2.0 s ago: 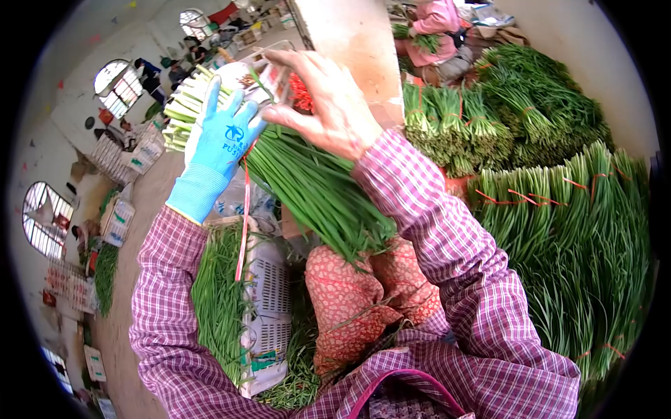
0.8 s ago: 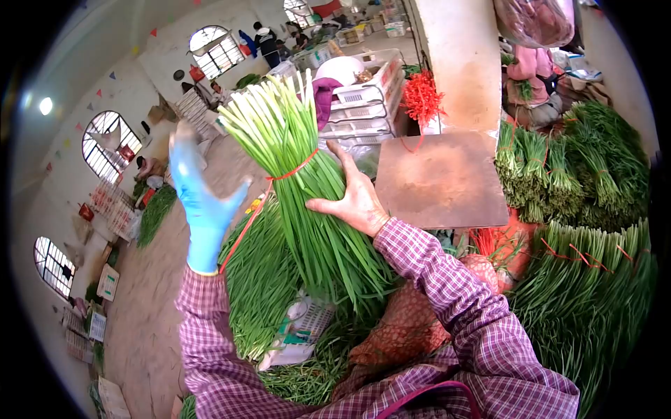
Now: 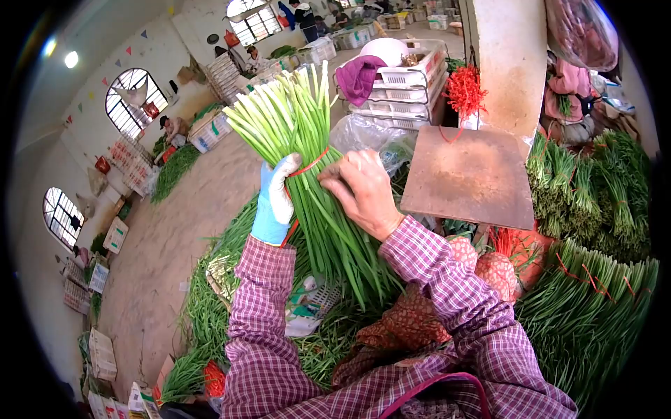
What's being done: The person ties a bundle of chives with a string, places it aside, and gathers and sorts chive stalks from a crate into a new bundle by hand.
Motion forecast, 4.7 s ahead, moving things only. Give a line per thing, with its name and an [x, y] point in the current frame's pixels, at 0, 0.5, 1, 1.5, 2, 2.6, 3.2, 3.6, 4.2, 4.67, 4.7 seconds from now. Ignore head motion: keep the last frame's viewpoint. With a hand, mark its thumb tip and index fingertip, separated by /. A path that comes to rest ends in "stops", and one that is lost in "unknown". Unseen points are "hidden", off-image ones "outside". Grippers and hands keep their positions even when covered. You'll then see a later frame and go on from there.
chive bundle tied with red string: [315, 189] [297, 197] [326, 223] [328, 251] [403, 265] [361, 233] [365, 253] [369, 261] [369, 248] hidden hidden
bunch of red tying strings: [503, 241] [503, 241] [503, 241] [503, 241] [503, 241] [503, 241] [479, 252] [463, 258] [414, 259] stops
left hand: [291, 161]/[297, 143] [252, 181]/[280, 151] [278, 212]/[299, 160] [283, 216]/[315, 194] [405, 264]/[403, 245] [409, 275]/[395, 267] [407, 279]/[397, 271] stops
right hand: [330, 182]/[333, 178] [386, 335]/[369, 318] [369, 194]/[362, 178] [447, 283]/[439, 264] [534, 269]/[535, 270] [517, 249]/[531, 257] [477, 263]/[496, 259] [459, 285]/[458, 277] [452, 262]/[454, 248] [516, 244]/[521, 232] [516, 244]/[521, 232]

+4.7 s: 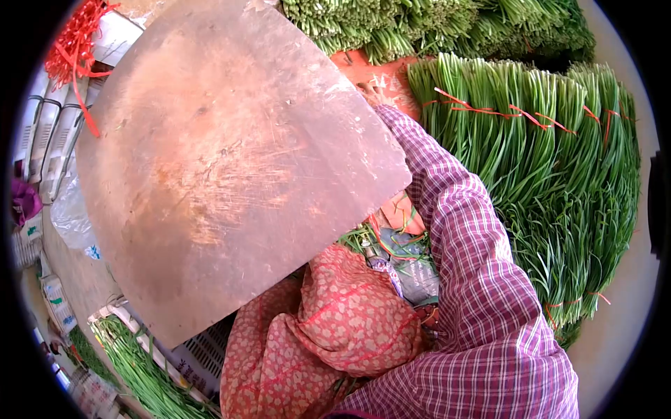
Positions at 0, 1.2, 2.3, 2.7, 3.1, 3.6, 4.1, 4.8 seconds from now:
chive bundle tied with red string: hidden hidden [418, 152] [408, 173] [407, 186] [407, 186] [407, 186] hidden
single red tying string: hidden hidden hidden hidden hidden [224, 292] outside [148, 307]

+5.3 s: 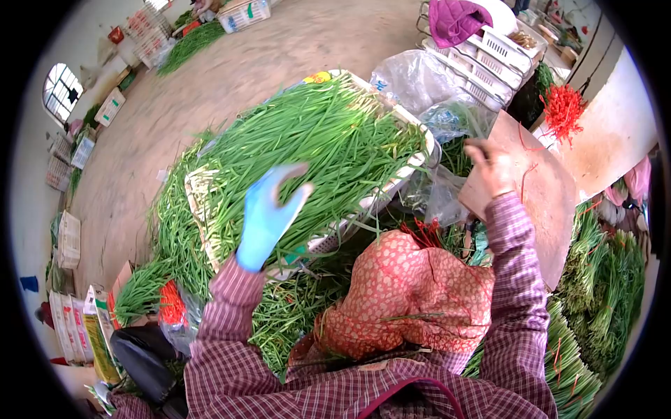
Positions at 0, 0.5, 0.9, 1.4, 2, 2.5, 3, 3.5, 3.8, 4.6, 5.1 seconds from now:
untied bunch of chives: hidden hidden [337, 141] [327, 125] [341, 151] [353, 153] [343, 149] [396, 132] [330, 248] [256, 254] [259, 264]
left hand: [309, 188]/[301, 167] [355, 134]/[342, 107] [350, 127]/[336, 108] [338, 118]/[323, 97] [347, 111]/[347, 93] [364, 120]/[363, 118] [344, 107]/[341, 115] [204, 123]/[212, 122] [151, 136]/[236, 83] [285, 311]/[298, 286] [294, 305]/[305, 300]
right hand: [471, 149]/[470, 143] [397, 176]/[396, 172] [395, 148]/[394, 143] [356, 108]/[378, 98] [364, 112]/[365, 107] [379, 118]/[385, 112] [370, 93]/[376, 88] [472, 1]/outside [343, 49]/[323, 10] [279, 219]/[293, 184] [248, 267]/[273, 205]

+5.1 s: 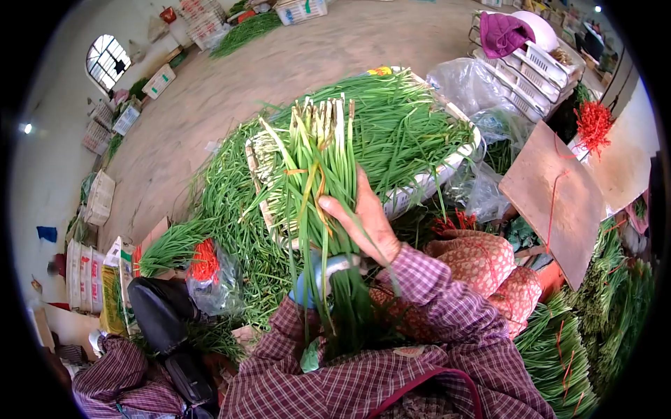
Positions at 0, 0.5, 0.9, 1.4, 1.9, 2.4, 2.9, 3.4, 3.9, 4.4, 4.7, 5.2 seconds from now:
untied bunch of chives: [325, 209] [308, 217] [312, 218] [283, 208] [287, 194] [269, 198] [287, 202] [278, 206] [294, 211] [285, 222] [295, 227] [282, 229]
left hand: [347, 257]/[356, 257] [326, 268]/[329, 248] [320, 268]/[326, 244] [297, 251]/[292, 230] [290, 241]/[277, 212] [266, 231]/[246, 205] [269, 229]/[251, 199] [251, 236]/[241, 203] [258, 244]/[268, 201] [241, 247]/[254, 210] [254, 245]/[272, 213] [240, 254]/[250, 220]
right hand: [320, 203]/[348, 157] [336, 173]/[316, 166] [351, 121]/[342, 110] [412, 202]/[407, 177] [370, 173]/[375, 171] [430, 183]/[435, 176] [358, 167]/[363, 162] [372, 171]/[375, 159] [351, 184]/[361, 185] [395, 169]/[402, 168] [335, 186]/[344, 178] [403, 154]/[408, 154]

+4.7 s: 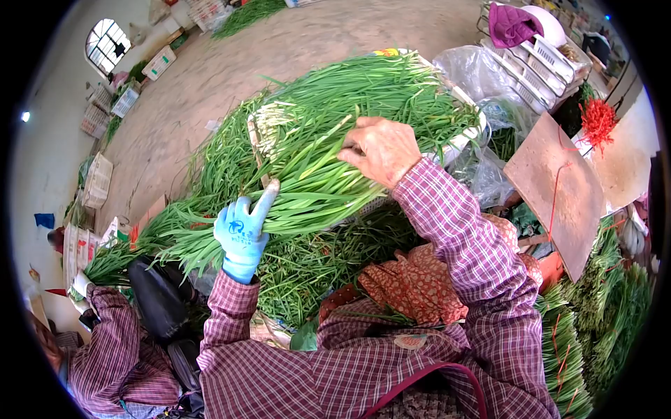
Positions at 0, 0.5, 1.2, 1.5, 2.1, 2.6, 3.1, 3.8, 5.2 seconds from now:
untied bunch of chives: [299, 199] [285, 202] [282, 216] [276, 222] [273, 217] [274, 219] [291, 225] [268, 222] [413, 214]
left hand: [255, 218]/[276, 183] [239, 228]/[252, 191] [234, 238]/[252, 206] [232, 242]/[247, 212] [254, 242]/[245, 216] [279, 260]/[282, 249] [302, 258]/[304, 251] [275, 238]/[287, 239] [444, 255]/[452, 244]
right hand: [343, 156]/[351, 149] [410, 130]/[416, 130] [355, 132]/[356, 130] [378, 144]/[381, 131] [386, 121]/[389, 119] [351, 156]/[350, 151] [300, 193]/[310, 189] [352, 268]/[348, 203] [427, 136]/[376, 137]

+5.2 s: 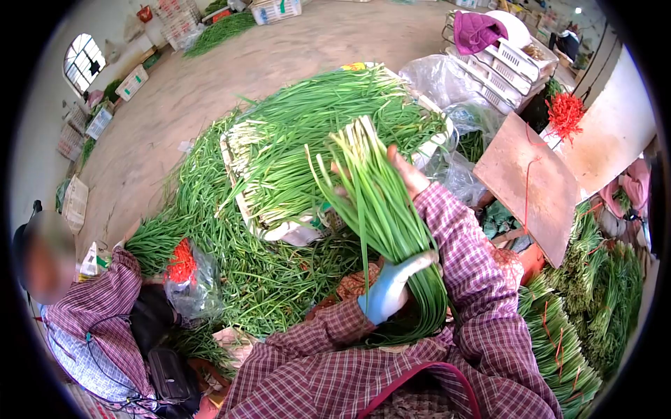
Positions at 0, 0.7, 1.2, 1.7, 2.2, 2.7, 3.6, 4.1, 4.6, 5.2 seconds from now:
untied bunch of chives: [388, 220] [387, 237] [364, 243] [347, 241] [359, 244] [365, 252] [372, 270] [340, 253] [347, 260] [363, 261]
left hand: [423, 256]/[429, 246] [427, 277]/[430, 267] [239, 227]/[235, 211] [293, 197]/[299, 180] [286, 187]/[304, 177] [268, 188]/[287, 186] [257, 201]/[269, 197] [275, 189]/[292, 160] [331, 218]/[329, 191] [323, 222]/[336, 218]
right hand: [396, 144]/[347, 149] [389, 184]/[342, 193] [332, 214]/[313, 193] [314, 202]/[307, 183] [329, 177]/[325, 167] [336, 177]/[334, 172] [399, 136]/[403, 123] [291, 205]/[294, 179] [297, 200]/[316, 178] [295, 192]/[305, 190]

